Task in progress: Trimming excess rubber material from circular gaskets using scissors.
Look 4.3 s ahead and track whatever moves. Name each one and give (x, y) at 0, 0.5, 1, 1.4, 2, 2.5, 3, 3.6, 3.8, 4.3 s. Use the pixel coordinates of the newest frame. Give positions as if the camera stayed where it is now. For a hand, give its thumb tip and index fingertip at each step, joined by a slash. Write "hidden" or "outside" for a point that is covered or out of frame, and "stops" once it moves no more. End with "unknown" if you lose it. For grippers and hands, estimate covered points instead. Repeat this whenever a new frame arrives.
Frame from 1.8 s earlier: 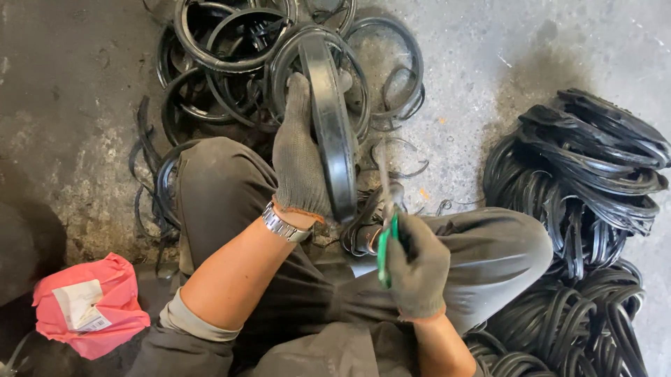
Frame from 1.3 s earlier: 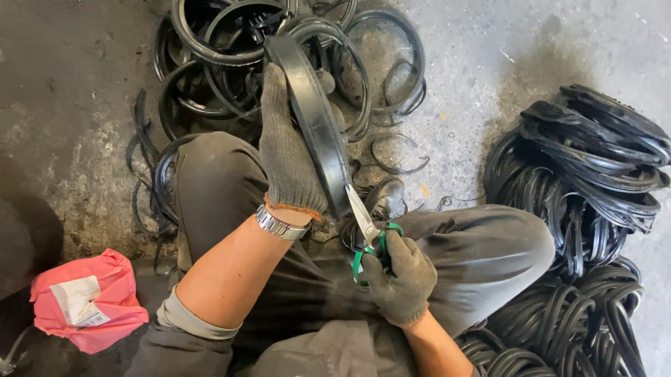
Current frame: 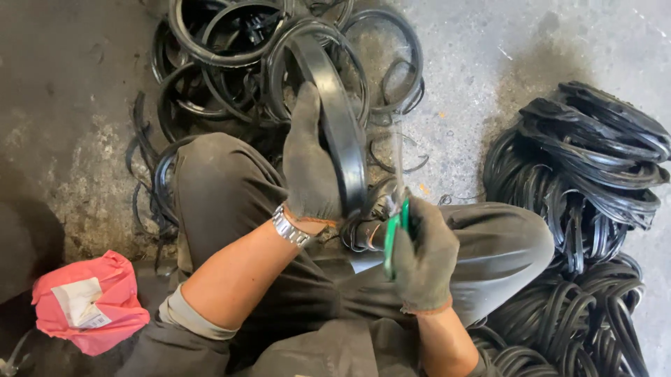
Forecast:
black rubber ring gasket: (335, 124) (328, 129) (321, 126) (324, 114) (320, 117) (316, 108) (318, 105) (355, 116) (357, 121) (325, 137)
green-handled scissors: (399, 205) (371, 216) (372, 216) (388, 221) (373, 222) (374, 218) (375, 216) (418, 170) (397, 187) (381, 210)
left hand: (306, 89)/(342, 99) (293, 86)/(333, 94) (287, 87)/(327, 94) (292, 80)/(339, 72) (285, 80)/(330, 84) (285, 89)/(324, 89) (291, 84)/(330, 85) (353, 122)/(367, 129) (352, 126)/(367, 120) (282, 78)/(343, 101)
right hand: (394, 224)/(400, 203) (363, 238)/(388, 219) (365, 239)/(390, 214) (386, 239)/(398, 216) (368, 243)/(391, 220) (365, 242)/(387, 224) (367, 241)/(391, 218) (411, 194)/(427, 169) (380, 215)/(395, 183) (364, 236)/(384, 204)

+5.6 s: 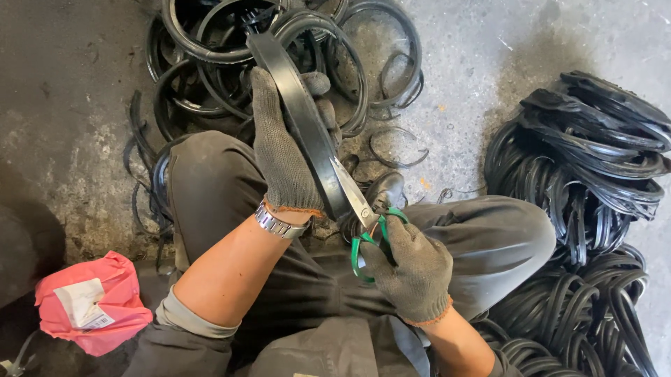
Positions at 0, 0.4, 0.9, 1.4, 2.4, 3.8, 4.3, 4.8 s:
black rubber ring gasket: (304, 126) (309, 119) (296, 103) (298, 120) (312, 105) (313, 142) (301, 106) (297, 110)
green-handled scissors: (368, 220) (383, 217) (372, 234) (368, 225) (371, 213) (356, 228) (373, 228) (366, 224)
left hand: (257, 76)/(321, 91) (267, 76)/(326, 73) (257, 67)/(305, 81) (264, 76)/(318, 86) (288, 85)/(338, 99) (261, 72)/(330, 93) (259, 61)/(325, 89) (261, 76)/(315, 87)
right hand: (362, 243)/(381, 223) (378, 237)/(387, 215) (372, 251)/(387, 226) (363, 248)/(384, 223) (366, 242)/(383, 221) (350, 246)/(361, 214) (372, 248)/(388, 222) (361, 247)/(380, 225)

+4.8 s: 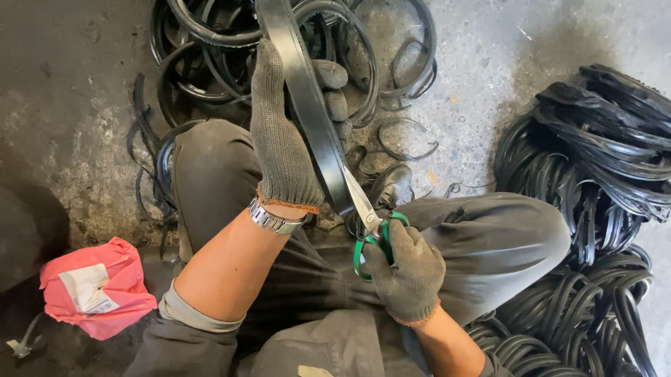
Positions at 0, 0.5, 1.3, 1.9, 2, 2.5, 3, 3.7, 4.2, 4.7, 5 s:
black rubber ring gasket: (306, 102) (316, 102) (321, 98) (322, 95) (323, 94) (323, 91) (324, 87) (326, 86) (362, 102) (320, 133) (311, 117)
green-handled scissors: (371, 222) (372, 220) (368, 216) (371, 215) (373, 216) (376, 214) (376, 213) (378, 215) (427, 175) (354, 225) (376, 230)
left hand: (270, 64)/(326, 78) (279, 59)/(344, 92) (283, 70)/(341, 99) (297, 75)/(343, 99) (295, 75)/(343, 100) (300, 83)/(352, 102) (312, 93)/(353, 109) (317, 96)/(357, 111) (374, 132)/(396, 153) (281, 71)/(348, 96) (264, 58)/(337, 92)
right hand: (365, 246)/(386, 224) (364, 245)/(387, 221) (363, 242)/(383, 215) (368, 235)/(382, 211) (371, 235)/(383, 211) (371, 239)/(384, 221) (370, 240)/(384, 227) (368, 244)/(385, 229) (419, 189)/(431, 168) (355, 242)/(367, 211) (372, 249)/(383, 221)

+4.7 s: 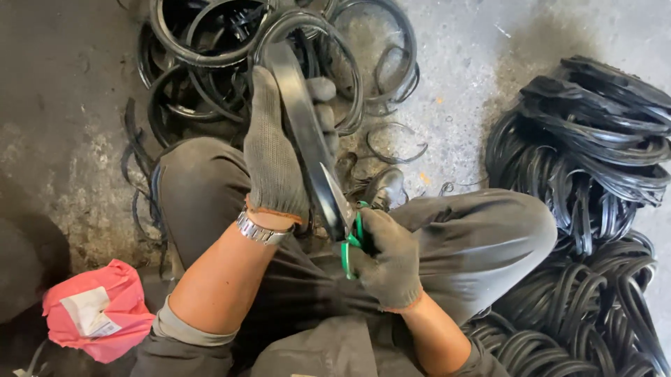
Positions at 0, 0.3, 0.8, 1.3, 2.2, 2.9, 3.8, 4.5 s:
black rubber ring gasket: (305, 136) (294, 121) (288, 122) (291, 123) (314, 118) (302, 125) (333, 111) (340, 123)
green-handled scissors: (348, 225) (371, 229) (364, 232) (362, 227) (373, 201) (362, 227) (377, 180) (386, 221)
left hand: (261, 77)/(330, 98) (242, 66)/(319, 94) (231, 59)/(307, 80) (238, 63)/(312, 88) (281, 93)/(332, 108) (261, 89)/(320, 107) (327, 125)/(370, 142) (320, 101)/(363, 120)
right hand: (350, 241)/(360, 210) (368, 247)/(378, 219) (359, 253)/(380, 226) (358, 251)/(377, 226) (372, 224)/(382, 199) (358, 251)/(376, 224) (375, 207)/(387, 182) (387, 237)/(395, 213)

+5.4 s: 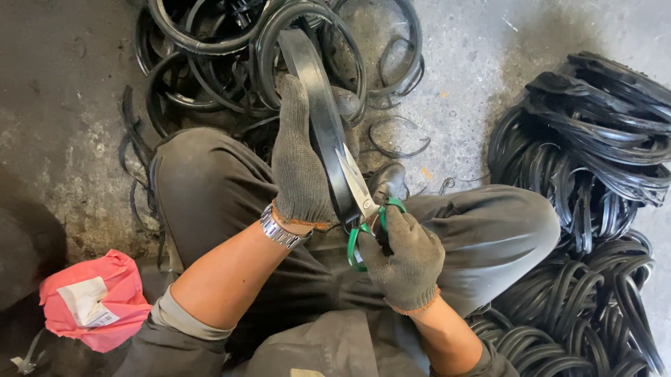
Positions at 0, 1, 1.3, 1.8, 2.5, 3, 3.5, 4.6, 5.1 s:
black rubber ring gasket: (324, 126) (318, 125) (312, 128) (319, 112) (310, 115) (312, 112) (318, 108) (319, 106) (309, 108)
green-handled scissors: (369, 209) (369, 218) (366, 218) (397, 207) (371, 222) (371, 209) (377, 216) (388, 207) (373, 218)
left hand: (302, 100)/(338, 111) (279, 74)/(339, 86) (271, 77)/(326, 92) (277, 75)/(334, 96) (270, 69)/(330, 74) (280, 77)/(332, 80) (285, 80)/(338, 93) (291, 83)/(337, 90) (264, 70)/(332, 93)
right hand: (362, 232)/(384, 207) (363, 240)/(387, 214) (359, 240)/(383, 215) (395, 222)/(400, 200) (367, 243)/(385, 219) (363, 235)/(391, 207) (377, 234)/(390, 206) (386, 227)/(393, 205) (369, 240)/(390, 212)

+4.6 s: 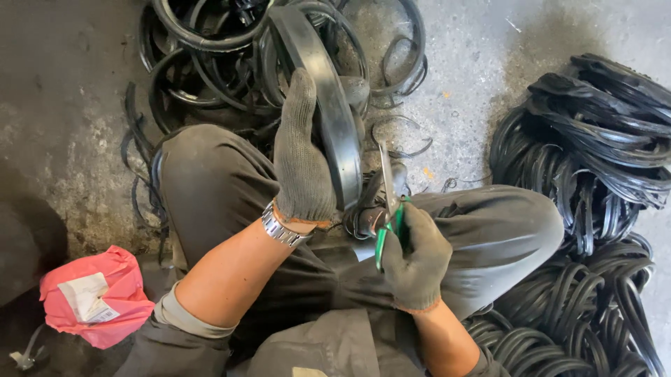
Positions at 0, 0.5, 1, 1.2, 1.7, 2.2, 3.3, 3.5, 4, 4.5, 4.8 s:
black rubber ring gasket: (326, 105) (315, 106) (317, 103) (315, 97) (345, 92) (368, 135) (314, 104) (315, 105) (315, 90) (329, 92) (354, 103)
green-handled scissors: (391, 208) (375, 218) (374, 211) (372, 209) (394, 173) (410, 197) (373, 220) (373, 219) (373, 213) (379, 203) (409, 186)
left hand: (299, 81)/(344, 89) (272, 67)/(339, 92) (275, 67)/(340, 93) (278, 69)/(338, 89) (324, 81)/(373, 109) (337, 111)/(368, 99) (278, 69)/(325, 88) (282, 68)/(325, 87) (283, 69)/(332, 85) (300, 78)/(348, 92) (352, 102)/(376, 94)
right hand: (388, 228)/(396, 206) (370, 240)/(392, 213) (364, 234)/(390, 212) (365, 234)/(388, 215) (395, 202)/(407, 173) (409, 213)/(404, 193) (368, 244)/(385, 226) (367, 243)/(385, 224) (368, 243)/(386, 221) (373, 233)/(386, 216) (412, 197)/(422, 176)

